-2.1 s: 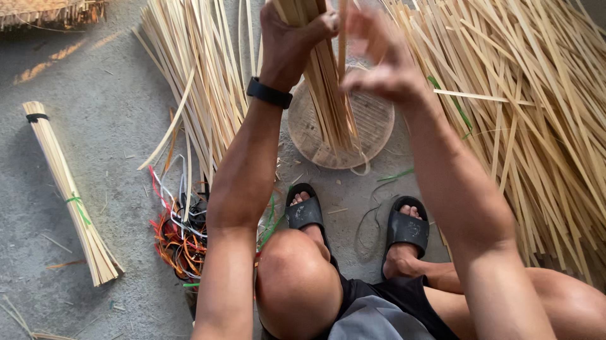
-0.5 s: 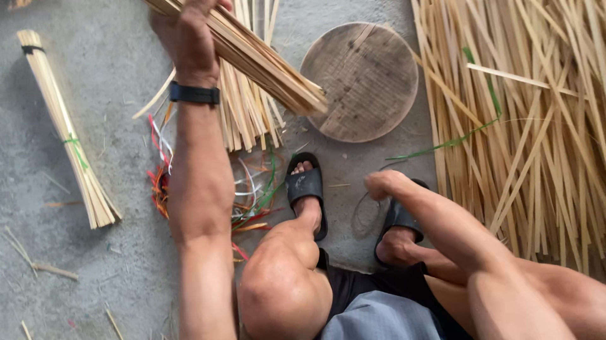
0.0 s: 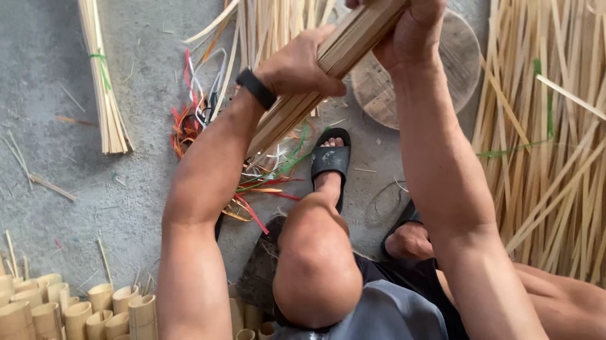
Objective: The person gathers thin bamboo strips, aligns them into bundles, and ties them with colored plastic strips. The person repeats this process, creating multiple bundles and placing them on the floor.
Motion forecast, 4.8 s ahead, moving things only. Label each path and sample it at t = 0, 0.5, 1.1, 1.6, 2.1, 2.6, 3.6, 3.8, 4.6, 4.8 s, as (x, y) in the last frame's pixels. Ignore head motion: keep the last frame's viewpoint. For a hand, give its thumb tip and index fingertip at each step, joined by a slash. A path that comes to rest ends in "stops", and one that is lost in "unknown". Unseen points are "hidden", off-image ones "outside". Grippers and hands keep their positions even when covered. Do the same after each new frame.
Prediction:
bundle of bamboo strips: (327, 61) (303, 59) (274, 81) (351, 68) (409, 94) (402, 94) (404, 96) (408, 98) (407, 106) (405, 98)
green plastic tie strip: (540, 144) (540, 144) (540, 144) (531, 144) (489, 72) (399, 122) (385, 98) (388, 102) (390, 111) (388, 109)
left hand: (341, 90)/(344, 45) (317, 79)/(294, 39) (291, 91)/(286, 83) (358, 95)/(352, 91) (388, 136)/(399, 107) (373, 127)/(375, 103) (385, 130)/(385, 110) (387, 132)/(387, 110) (386, 123)/(378, 124) (386, 123)/(378, 121)

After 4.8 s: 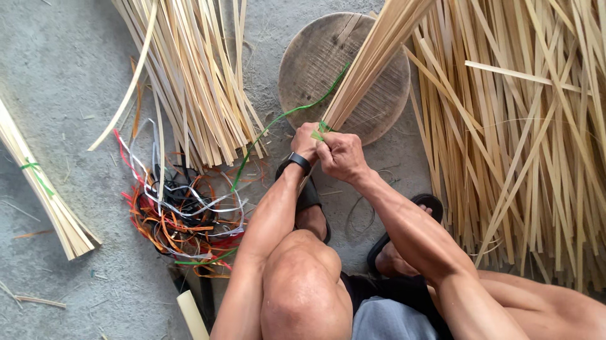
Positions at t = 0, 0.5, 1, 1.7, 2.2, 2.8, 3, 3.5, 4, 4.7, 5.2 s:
bundle of bamboo strips: (343, 104) (352, 96) (346, 105) (345, 105) (347, 106) (352, 96) (351, 97) (351, 99) (352, 98) (347, 104) (364, 91)
green plastic tie strip: (322, 130) (337, 116) (334, 132) (332, 124) (336, 128) (352, 123) (347, 123) (337, 126) (336, 128) (335, 125) (358, 115)
left hand: (331, 134)/(325, 132) (331, 126)/(332, 118) (329, 131)/(333, 126) (320, 121)/(317, 120) (319, 110)/(322, 110) (333, 125)/(337, 113) (333, 123)/(338, 117) (333, 126)/(331, 125) (331, 123)/(330, 117) (323, 137)/(307, 123) (322, 174)/(325, 153)
right hand: (320, 142)/(327, 148) (332, 123)/(338, 128) (339, 135)/(338, 132) (348, 132)/(357, 143) (347, 113)/(347, 132) (336, 125)/(333, 125) (347, 113)/(343, 126) (345, 131)/(347, 119) (339, 122)/(333, 117) (348, 116)/(351, 110) (391, 25)/(385, 22)

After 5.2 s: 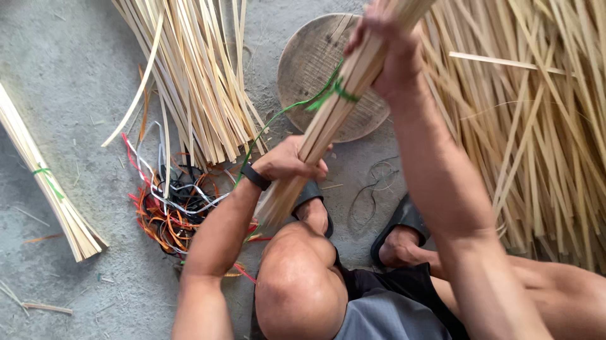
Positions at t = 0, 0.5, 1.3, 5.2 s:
bundle of bamboo strips: (352, 83) (361, 30) (372, 22) (417, 34)
green plastic tie strip: (341, 92) (350, 38) (348, 57) (373, 94)
left hand: (321, 167)/(322, 148) (371, 84)/(366, 70) (366, 85)/(360, 73) outside

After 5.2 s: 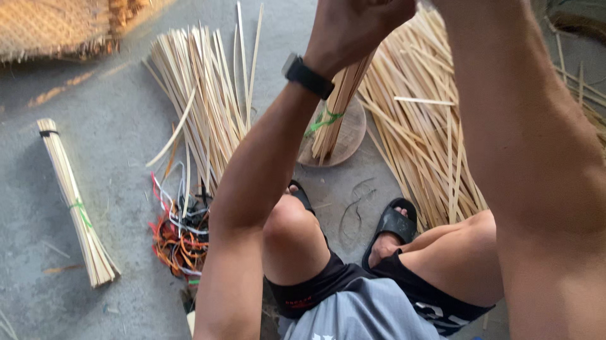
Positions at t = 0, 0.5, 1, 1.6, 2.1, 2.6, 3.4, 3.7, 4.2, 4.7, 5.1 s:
bundle of bamboo strips: (346, 80) (273, 112) (215, 138) (123, 229) (142, 200) (162, 211) (209, 222) (210, 222) stops
green plastic tie strip: (329, 116) hidden hidden (75, 283) (86, 258) (125, 259) (187, 246) (188, 247) (194, 242) (194, 243) (190, 247)
long thin green plastic strip: (281, 123) (281, 123) (281, 123) (229, 174) (250, 224) stops
black rubber strip: hidden hidden hidden hidden hidden (215, 214) (285, 174) (286, 179) (260, 165) (262, 162) (266, 171)
left hand: (407, 6)/(391, 11) (335, 82)/(324, 81) (237, 140)/(221, 135) (164, 194)/(149, 184) (173, 181)/(155, 170) (198, 187)/(187, 176) (252, 187)/(245, 178) (253, 184)/(247, 173) (266, 176)/(244, 150) (266, 176)/(244, 151) (266, 175)/(259, 167)

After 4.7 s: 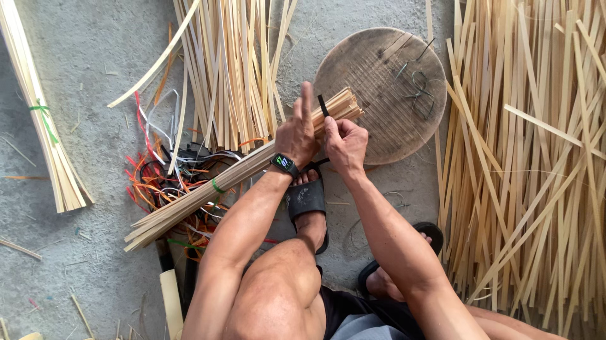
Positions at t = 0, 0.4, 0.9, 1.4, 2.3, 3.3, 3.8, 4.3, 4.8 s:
bundle of bamboo strips: (246, 167) (242, 167) (245, 169) (252, 180) (251, 164) (261, 168) (258, 166) (253, 157) (269, 183)
green plastic tie strip: (217, 186) (211, 186) (213, 188) (211, 201) (220, 185) (227, 189) (226, 187) (213, 191) (235, 197)
black rubber strip: (324, 108) (323, 120) (364, 66) (338, 146) (338, 116) (349, 119) (345, 116) (332, 111) (356, 137)
left hand: (320, 123)/(305, 88) (320, 123)/(316, 109) (326, 141)/(324, 118) (332, 155)/(332, 133) (343, 132)/(337, 101) (364, 133)/(344, 105) (358, 125)/(343, 94) (340, 120)/(319, 89) (358, 154)/(359, 122)
right hand: (328, 117)/(325, 130) (335, 138)/(330, 144) (332, 119)/(346, 120) (342, 107)/(342, 107) (358, 154)/(358, 146) (370, 149)/(373, 145) (374, 197)/(395, 209) (388, 172)/(397, 184) (367, 157)/(376, 161)

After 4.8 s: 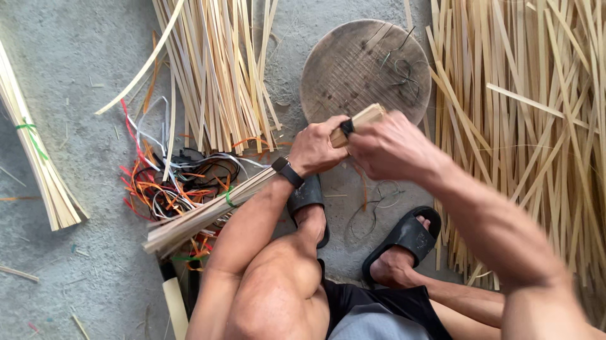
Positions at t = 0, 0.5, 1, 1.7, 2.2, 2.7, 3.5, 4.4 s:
bundle of bamboo strips: (263, 181) (279, 197) (249, 150) (281, 178) (278, 179) (281, 179) (324, 141) (390, 19)
green plastic tie strip: (230, 197) (230, 214) (230, 207) (230, 198) (231, 201) (234, 200) (258, 174) (356, 49)
black rubber strip: (347, 128) (364, 164) (306, 93) (363, 138) (356, 135) (360, 134) (421, 84) hidden
left hand: (350, 146)/(348, 114) (375, 180)/(357, 145) (323, 101)/(301, 73) (367, 153)/(343, 126) (363, 150)/(341, 116) (360, 147)/(343, 117) (274, 198)/(277, 152) (376, 75)/(367, 62)
right hand: (360, 147)/(368, 150) (386, 107)/(386, 118) (413, 204)/(430, 211) (388, 164)/(394, 168) (359, 158)/(375, 167) (372, 147)/(381, 156) (351, 133)/(353, 115) outside

